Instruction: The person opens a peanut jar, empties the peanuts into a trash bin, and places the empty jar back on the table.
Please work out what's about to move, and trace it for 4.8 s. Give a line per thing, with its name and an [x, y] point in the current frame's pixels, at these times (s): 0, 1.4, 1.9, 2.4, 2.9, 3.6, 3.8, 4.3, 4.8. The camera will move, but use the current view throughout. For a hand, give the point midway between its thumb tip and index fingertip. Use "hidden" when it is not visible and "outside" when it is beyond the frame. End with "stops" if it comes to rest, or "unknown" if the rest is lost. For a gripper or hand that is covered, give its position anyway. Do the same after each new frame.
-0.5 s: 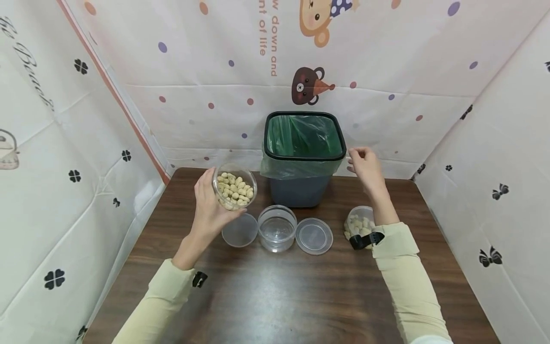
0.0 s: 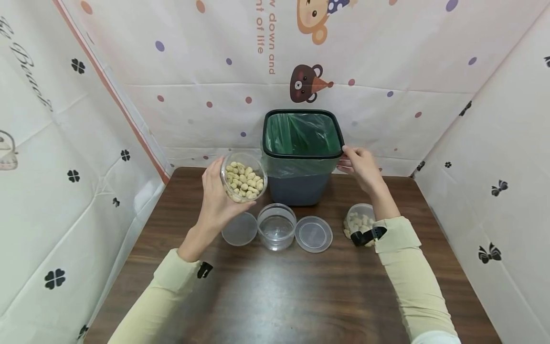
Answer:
clear plastic peanut jar: [244, 178] [275, 123] [280, 121] [283, 121] [283, 121] [288, 124] [288, 123] [290, 122] [292, 127]
batch of peanuts: [244, 181] [276, 131] [281, 129] [284, 133] [281, 131] [291, 141] [285, 141] hidden hidden
left hand: [240, 182] [270, 117] [275, 118] [281, 115] [281, 110] [288, 116] [286, 117] [288, 116] [293, 121]

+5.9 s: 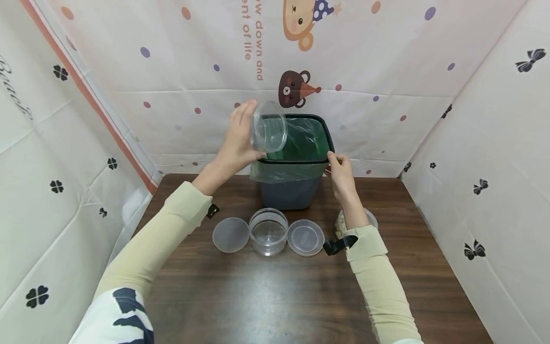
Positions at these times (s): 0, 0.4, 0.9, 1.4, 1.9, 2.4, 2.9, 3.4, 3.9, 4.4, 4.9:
clear plastic peanut jar: [269, 127] [242, 137] [209, 183] [200, 218] [193, 236] stops
batch of peanuts: [340, 227] [340, 227] [340, 227] [340, 227] [340, 227] [340, 227] [340, 227] [340, 227] [340, 227] [352, 233] [355, 232]
left hand: [263, 129] [239, 140] [207, 186] [194, 224] [188, 242] [187, 243] [188, 227] [260, 213] [332, 226] [353, 226] [358, 225]
right hand: [332, 154] [334, 155] [317, 196] [278, 215] [260, 221] [263, 222] [282, 219] [337, 217] [369, 221] [381, 226] [382, 225]

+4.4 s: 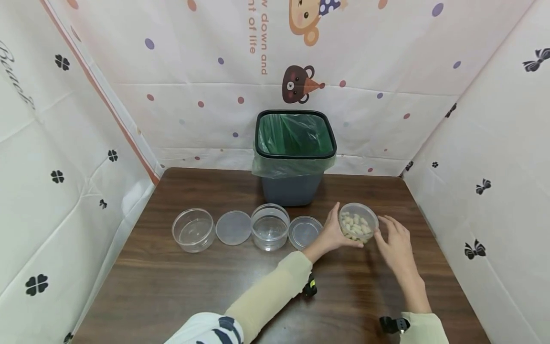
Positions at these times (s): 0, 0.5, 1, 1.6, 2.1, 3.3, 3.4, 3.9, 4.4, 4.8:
clear plastic peanut jar: [358, 224] [361, 225] [358, 223] [340, 208] [303, 206] [284, 203] [284, 204] [282, 206] stops
round translucent plastic lid: [358, 221] [363, 220] [359, 219] [344, 207] [308, 206] [288, 202] [290, 202] [295, 205] [339, 209] [364, 215]
batch of peanuts: [355, 226] [358, 227] [354, 226] [336, 212] hidden [280, 201] stops
left hand: [354, 223] [359, 222] [359, 222] [341, 210] [309, 210] [286, 205] [286, 204] [282, 209] [279, 210] [277, 211]
right hand: [382, 224] [383, 223] [379, 216] [348, 201] [308, 204] [291, 197] [289, 199] [291, 211] [341, 210] [371, 216]

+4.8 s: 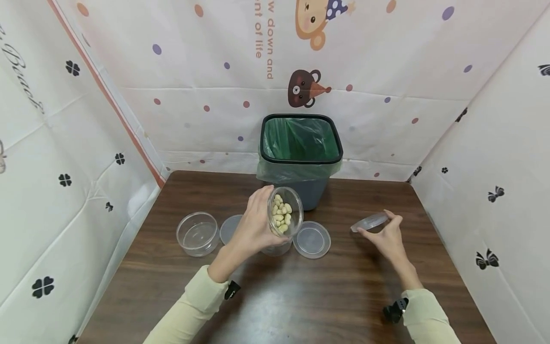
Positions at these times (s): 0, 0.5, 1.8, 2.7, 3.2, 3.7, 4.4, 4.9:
clear plastic peanut jar: [284, 212] [283, 212] [260, 182] [274, 127] [279, 128] [281, 124] [284, 127] [289, 122]
round translucent plastic lid: [370, 222] [374, 229] [379, 241] stops
batch of peanuts: [281, 214] [279, 214] [257, 185] [270, 129] [282, 141] [275, 138] [281, 143] hidden
left hand: [282, 216] [280, 215] [257, 186] [273, 123] [280, 121] [286, 114] [288, 119] [293, 121]
right hand: [378, 222] [384, 232] [343, 155] stops

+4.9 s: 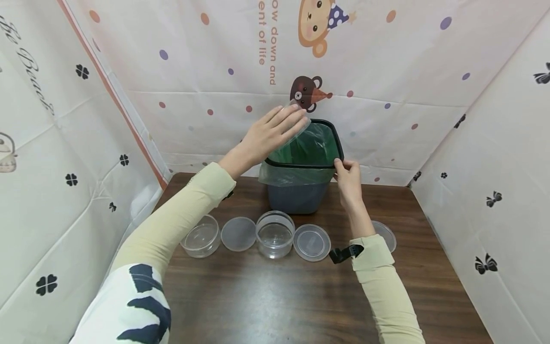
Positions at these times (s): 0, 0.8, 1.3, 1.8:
clear plastic peanut jar: [291, 126] [290, 140] [325, 207] [356, 252]
left hand: [295, 125] [289, 134] [321, 208] [356, 253]
right hand: [342, 159] [345, 161] [373, 191] [391, 222]

